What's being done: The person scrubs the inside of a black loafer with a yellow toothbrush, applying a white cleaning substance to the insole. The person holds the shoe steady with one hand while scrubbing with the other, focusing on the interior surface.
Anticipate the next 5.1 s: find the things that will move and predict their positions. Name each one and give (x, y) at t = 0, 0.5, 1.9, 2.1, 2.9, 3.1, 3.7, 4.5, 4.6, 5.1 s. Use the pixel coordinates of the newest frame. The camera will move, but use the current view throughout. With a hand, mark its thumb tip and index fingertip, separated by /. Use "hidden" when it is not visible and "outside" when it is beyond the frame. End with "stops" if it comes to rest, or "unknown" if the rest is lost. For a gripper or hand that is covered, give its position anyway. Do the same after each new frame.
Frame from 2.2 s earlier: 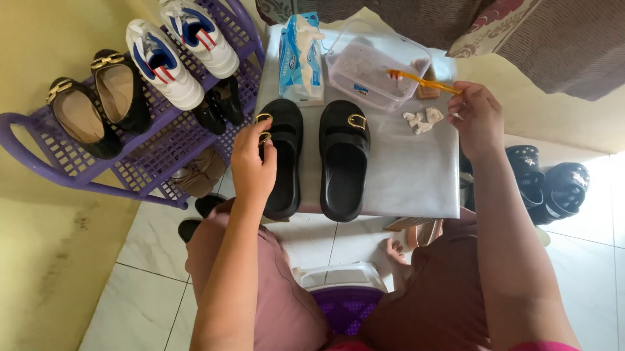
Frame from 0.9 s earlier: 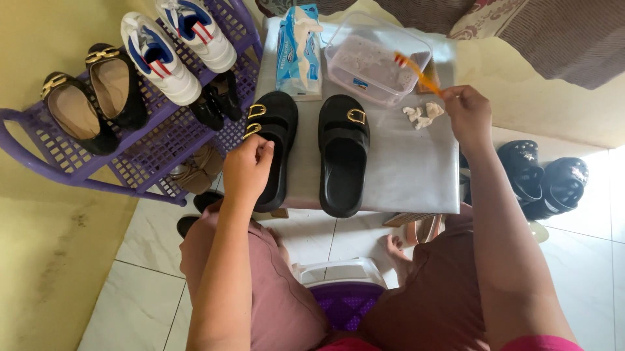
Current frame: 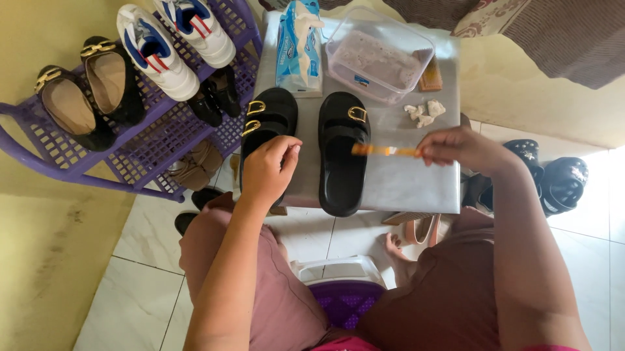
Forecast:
yellow toothbrush: (393, 151) (378, 162) (391, 171) (387, 182) (372, 163) (365, 192) (375, 161) (371, 161) (364, 169) (340, 180)
left hand: (293, 148)/(298, 145) (296, 148)/(299, 147) (300, 157)/(303, 153) (299, 158)/(303, 153) (299, 162)/(301, 157) (300, 161)/(302, 156) (302, 162)/(304, 155) (294, 162)/(296, 157) (295, 164)/(297, 158) (309, 162)/(313, 155)
right hand: (425, 152)/(418, 160) (409, 162)/(397, 157) (425, 169)/(414, 171) (421, 179)/(410, 181) (400, 172)/(389, 171) (395, 186)/(385, 188) (405, 163)/(394, 161) (403, 179)/(390, 170) (380, 193)/(372, 183) (334, 237)/(342, 221)

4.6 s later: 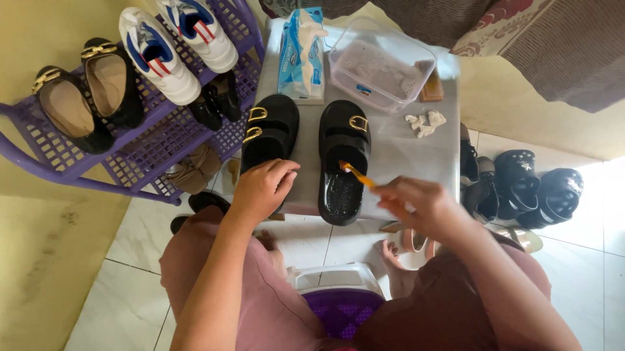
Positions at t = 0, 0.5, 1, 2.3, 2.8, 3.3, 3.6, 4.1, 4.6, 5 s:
yellow toothbrush: (365, 180) (341, 191) (346, 184) (354, 205) (346, 237) (350, 230) (352, 201) (342, 188) (355, 179) (339, 186)
left hand: (295, 173)/(297, 167) (309, 172)/(313, 164) (312, 160)/(323, 142) (316, 172)/(324, 150) stops
right hand: (381, 205)/(373, 194) (335, 250)/(343, 233) (339, 252)/(346, 224) (323, 269)/(351, 256) (319, 305)/(343, 289) (317, 307)/(343, 285) (318, 262)/(345, 243) (323, 241)/(340, 231) (331, 220)/(349, 217) (327, 236)/(344, 227)

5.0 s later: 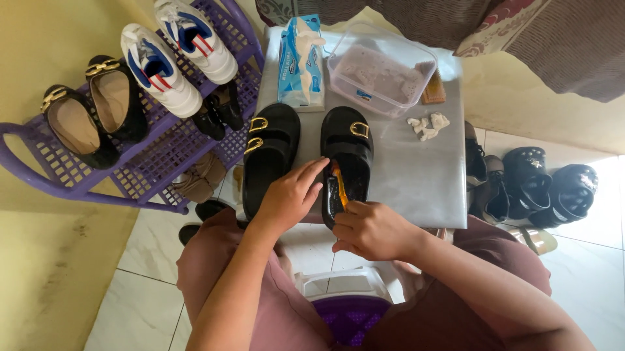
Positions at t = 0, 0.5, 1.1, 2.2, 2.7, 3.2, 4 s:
yellow toothbrush: (343, 195) (347, 211) (356, 228) (343, 197) (341, 210) (343, 203) (355, 231)
right hand: (331, 246)/(348, 236) (324, 280)/(351, 264) (329, 291)/(357, 276) (336, 255)/(347, 241) (330, 276)/(350, 261) (334, 252)/(351, 246) (329, 296)/(354, 280)

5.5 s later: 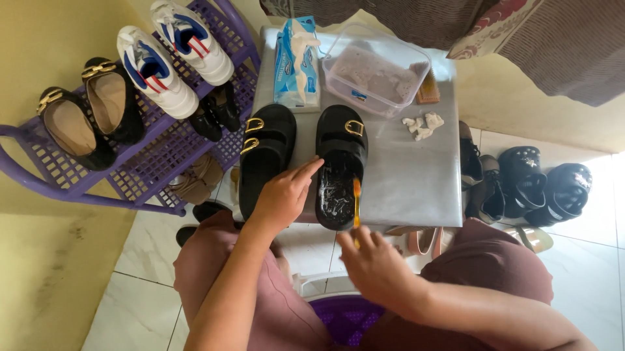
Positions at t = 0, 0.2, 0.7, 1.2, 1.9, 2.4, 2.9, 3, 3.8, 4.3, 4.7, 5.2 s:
yellow toothbrush: (356, 215) (352, 230) (354, 195) (352, 209) (379, 173) (375, 179) (370, 178) (371, 171) (388, 171) (382, 177) (391, 173) (380, 185)
right hand: (341, 258)/(349, 242) (330, 271)/(340, 263) (342, 237)/(350, 230) (331, 252)/(343, 247) (404, 162)/(389, 170) (402, 155)/(391, 164) (394, 152)/(383, 162) (401, 149)/(387, 158) (414, 141)/(402, 155) (408, 145)/(394, 161) (421, 139)/(407, 157) (401, 150)/(390, 169)

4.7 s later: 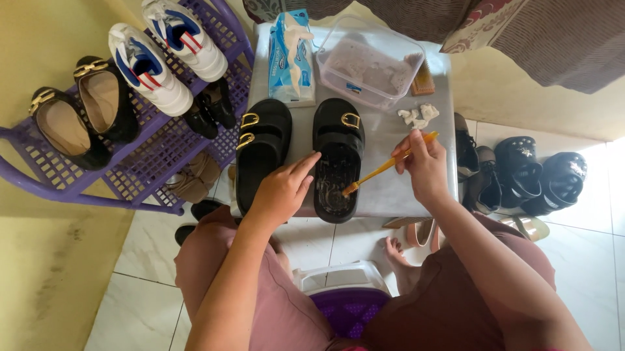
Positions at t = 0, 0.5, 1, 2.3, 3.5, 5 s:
yellow toothbrush: (387, 165) (376, 177) (377, 158) (380, 152) (365, 170) (372, 174)
right hand: (416, 130)/(403, 148) (396, 141)/(386, 161) (407, 136)/(394, 148) (402, 131)/(401, 134) (381, 158)/(393, 159) (393, 170)/(391, 170)

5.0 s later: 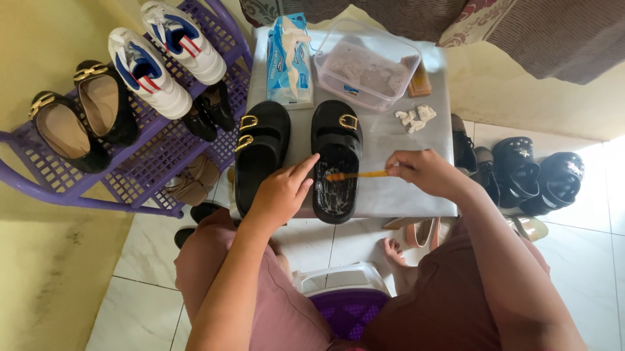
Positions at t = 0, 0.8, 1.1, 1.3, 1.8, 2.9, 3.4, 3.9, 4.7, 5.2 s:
yellow toothbrush: (369, 175) (363, 187) (364, 190) (367, 169) (363, 177) (372, 171) (373, 189) (378, 179) (369, 180) (359, 180)
right hand: (390, 170)/(388, 170) (390, 183)/(385, 182) (392, 184)/(387, 184) (394, 171)/(389, 169) (390, 178)/(386, 178) (402, 176)/(391, 170) (403, 182)/(395, 184) (410, 172)/(400, 173) (398, 174)/(389, 174) (385, 174)/(378, 174)

